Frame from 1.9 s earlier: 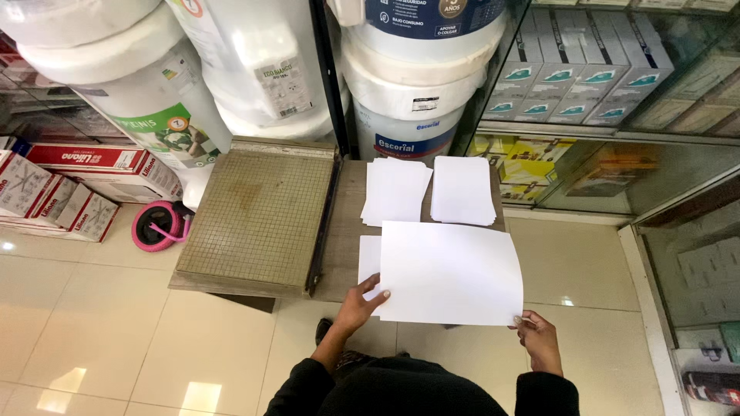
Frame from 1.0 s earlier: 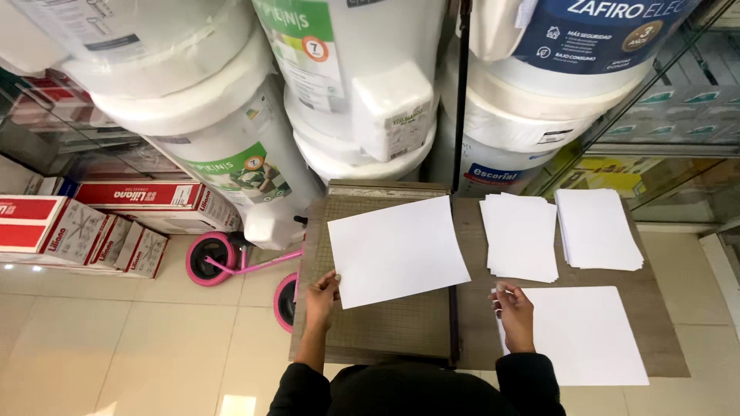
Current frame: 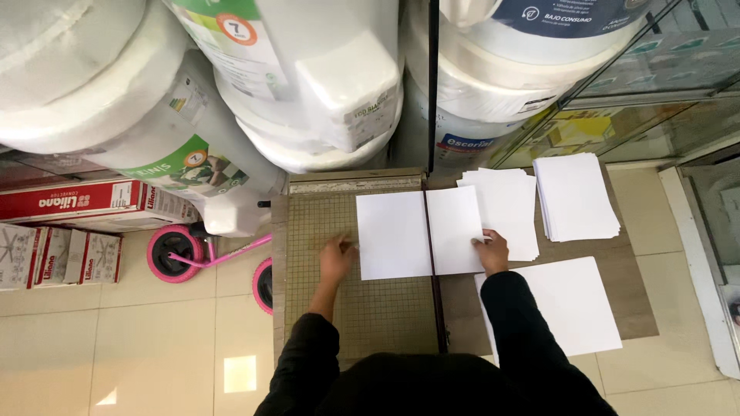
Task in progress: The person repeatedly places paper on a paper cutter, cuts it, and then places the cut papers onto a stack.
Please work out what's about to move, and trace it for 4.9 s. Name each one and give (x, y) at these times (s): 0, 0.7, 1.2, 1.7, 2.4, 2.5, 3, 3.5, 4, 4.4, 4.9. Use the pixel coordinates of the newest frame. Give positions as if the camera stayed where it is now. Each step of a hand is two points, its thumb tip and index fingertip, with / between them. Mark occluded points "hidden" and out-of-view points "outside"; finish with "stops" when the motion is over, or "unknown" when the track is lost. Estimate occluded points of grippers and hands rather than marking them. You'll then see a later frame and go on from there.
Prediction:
white paper sheet: (420, 232) (430, 227) (432, 225) (431, 223) (433, 223) (431, 223) (431, 227) (426, 212) (425, 217) (419, 234) (408, 239)
black paper cutter blade arm: (432, 81) (432, 81) (432, 81) (432, 81) (432, 81) (432, 81) (432, 81) (435, 18) (438, 40) (440, 214) (455, 293)
left hand: (355, 247)/(349, 235) (376, 270)/(371, 221) (378, 267)/(373, 219) (376, 265)/(373, 217) (375, 266)/(375, 217) (375, 267)/(374, 218) (373, 272)/(368, 217) (378, 255)/(374, 217) (368, 239)/(374, 215) (378, 272)/(372, 222) (375, 279)/(371, 225)
right hand: (474, 240)/(480, 231) (484, 235)/(490, 225) (484, 232)/(491, 222) (483, 229)/(489, 219) (485, 229)/(492, 220) (485, 230)/(492, 222) (486, 61)/(494, 41) outside outside (498, 220)/(485, 246) (457, 388)/(475, 407)

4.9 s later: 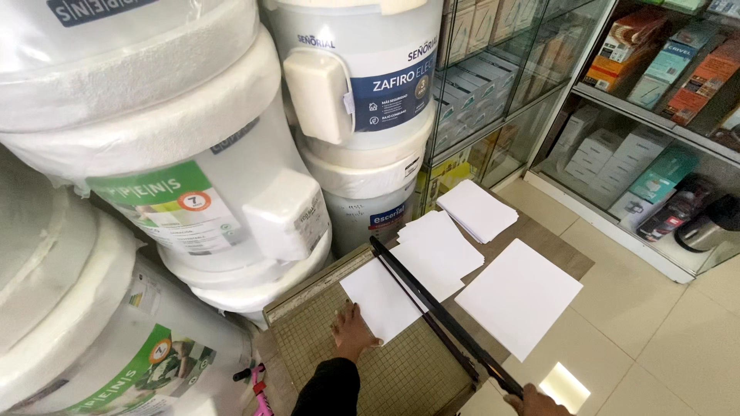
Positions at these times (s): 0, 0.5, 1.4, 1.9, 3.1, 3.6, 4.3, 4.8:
white paper sheet: (387, 296) (385, 299) (378, 294) (380, 291) (418, 270) (437, 246) (446, 243) (458, 242)
black paper cutter blade arm: (449, 322) (453, 327) (332, 158) stops
left hand: (382, 343)/(354, 303) (384, 342)/(357, 302) (380, 338)/(351, 299) (382, 334)/(352, 297) (395, 330)/(361, 292) (403, 328)/(369, 291) (433, 281)/(410, 269) (441, 223)/(425, 243)
right hand: (501, 394)/(526, 401) (511, 403)/(531, 414) (306, 116)/(309, 106) (333, 156)/(329, 144) (435, 272)/(443, 257) (458, 246)/(462, 242) (465, 235)/(471, 230) (461, 229)/(462, 221)

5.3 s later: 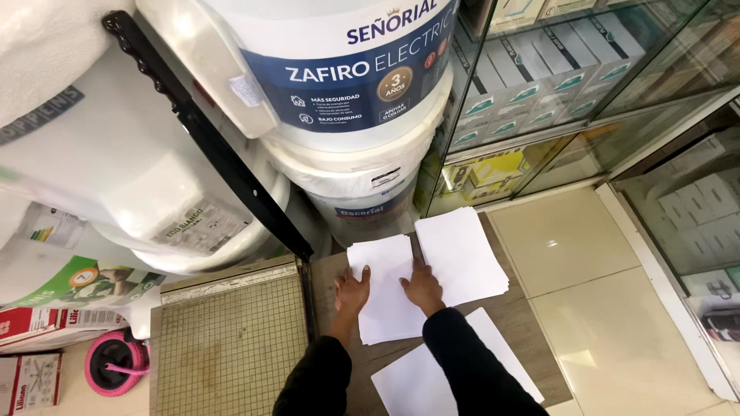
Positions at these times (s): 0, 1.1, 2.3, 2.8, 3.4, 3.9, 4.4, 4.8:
white paper sheet: (445, 370) (445, 370) (448, 392) (464, 391) (462, 388) (444, 385) stops
stack of large white sheets: (445, 371) (445, 371) (448, 394) (465, 396) (465, 394) (447, 393) stops
left hand: (368, 265)/(349, 268) (389, 272)/(366, 238) (370, 383)/(343, 360) outside/(387, 409) outside outside outside outside
right hand: (402, 278)/(416, 259) (409, 331)/(400, 286) (496, 361)/(530, 346) (508, 375)/(528, 354) (515, 398)/(536, 366) outside/(517, 376) outside/(517, 377) (511, 415)/(529, 388)

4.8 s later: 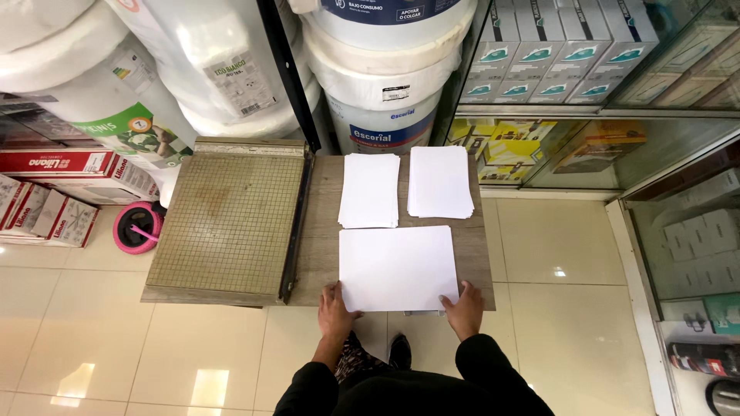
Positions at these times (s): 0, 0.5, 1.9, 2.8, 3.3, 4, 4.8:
white paper sheet: (398, 268) (399, 268) (401, 275) (381, 258) (314, 230) (195, 195) (276, 186)
stack of large white sheets: (398, 269) (399, 269) (413, 273) stops
left hand: (363, 313)/(339, 281) (362, 315)/(340, 283) (361, 319)/(339, 284) (316, 289)/(320, 288) (255, 266)/(258, 266) (154, 228)/(155, 227) (220, 200)/(225, 201)
right hand: (440, 295)/(463, 282) (440, 301)/(460, 290) (455, 296)/(460, 293) (444, 278)/(446, 273) (381, 246)/(387, 242) (298, 232)/(303, 230) (327, 217)/(339, 214)

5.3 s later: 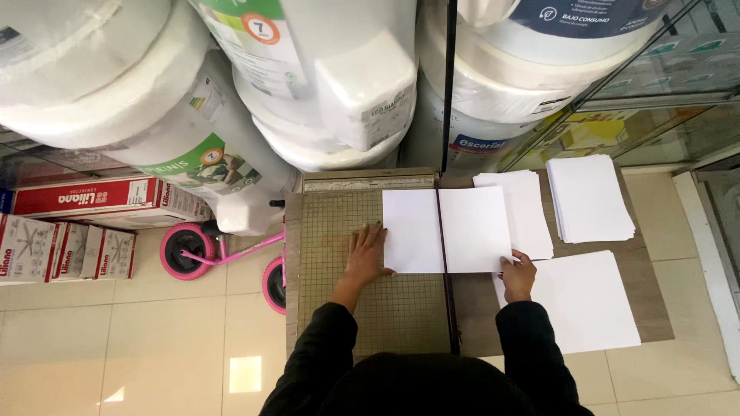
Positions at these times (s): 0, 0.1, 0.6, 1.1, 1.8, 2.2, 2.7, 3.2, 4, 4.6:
white paper sheet: (446, 231) (447, 231) (449, 229) (452, 228) (447, 229) (442, 227) (431, 214) (430, 230) (436, 236) (414, 241)
black paper cutter blade arm: (449, 81) (449, 81) (449, 81) (449, 81) (449, 81) (449, 81) (435, 42) (433, 58) (469, 309) (460, 299)
left hand: (393, 274)/(386, 231) (393, 274)/(386, 231) (396, 273)/(389, 229) (398, 272)/(390, 230) (393, 271)/(385, 230) (390, 269)/(380, 223) (385, 223)/(376, 214) (375, 239)/(379, 231) (398, 280)/(386, 234) (396, 284)/(385, 237)
right hand: (502, 258)/(509, 251) (503, 258)/(510, 251) (506, 254)/(513, 247) (507, 253)/(514, 246) (508, 249)/(518, 244) (524, 126)/(536, 110) outside outside outside (469, 409)/(475, 415)

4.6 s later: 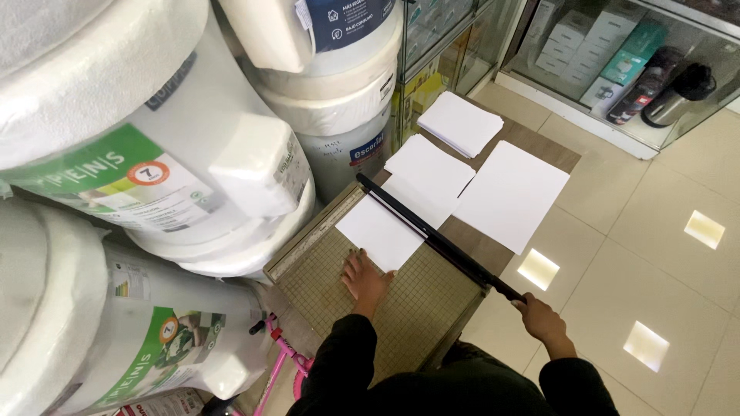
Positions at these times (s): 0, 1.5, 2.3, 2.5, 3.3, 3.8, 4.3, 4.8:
white paper sheet: (380, 232) (377, 227) (397, 214) (418, 189) (433, 169) (432, 161) stops
black paper cutter blade arm: (443, 242) (291, 93) stops
left hand: (396, 271)/(360, 249) (392, 266)/(358, 244) (403, 239)/(370, 227) (433, 213)/(403, 203) (439, 180)/(407, 194) (461, 180)/(418, 173) (446, 186)/(415, 171) (468, 191)/(421, 171)
right hand: (513, 298)/(521, 302) (356, 180)/(358, 155) (422, 202)/(426, 200) (439, 193)/(444, 193) (456, 166)/(450, 163) (459, 161)/(452, 151) (458, 163)/(450, 143) (448, 165)/(448, 145)

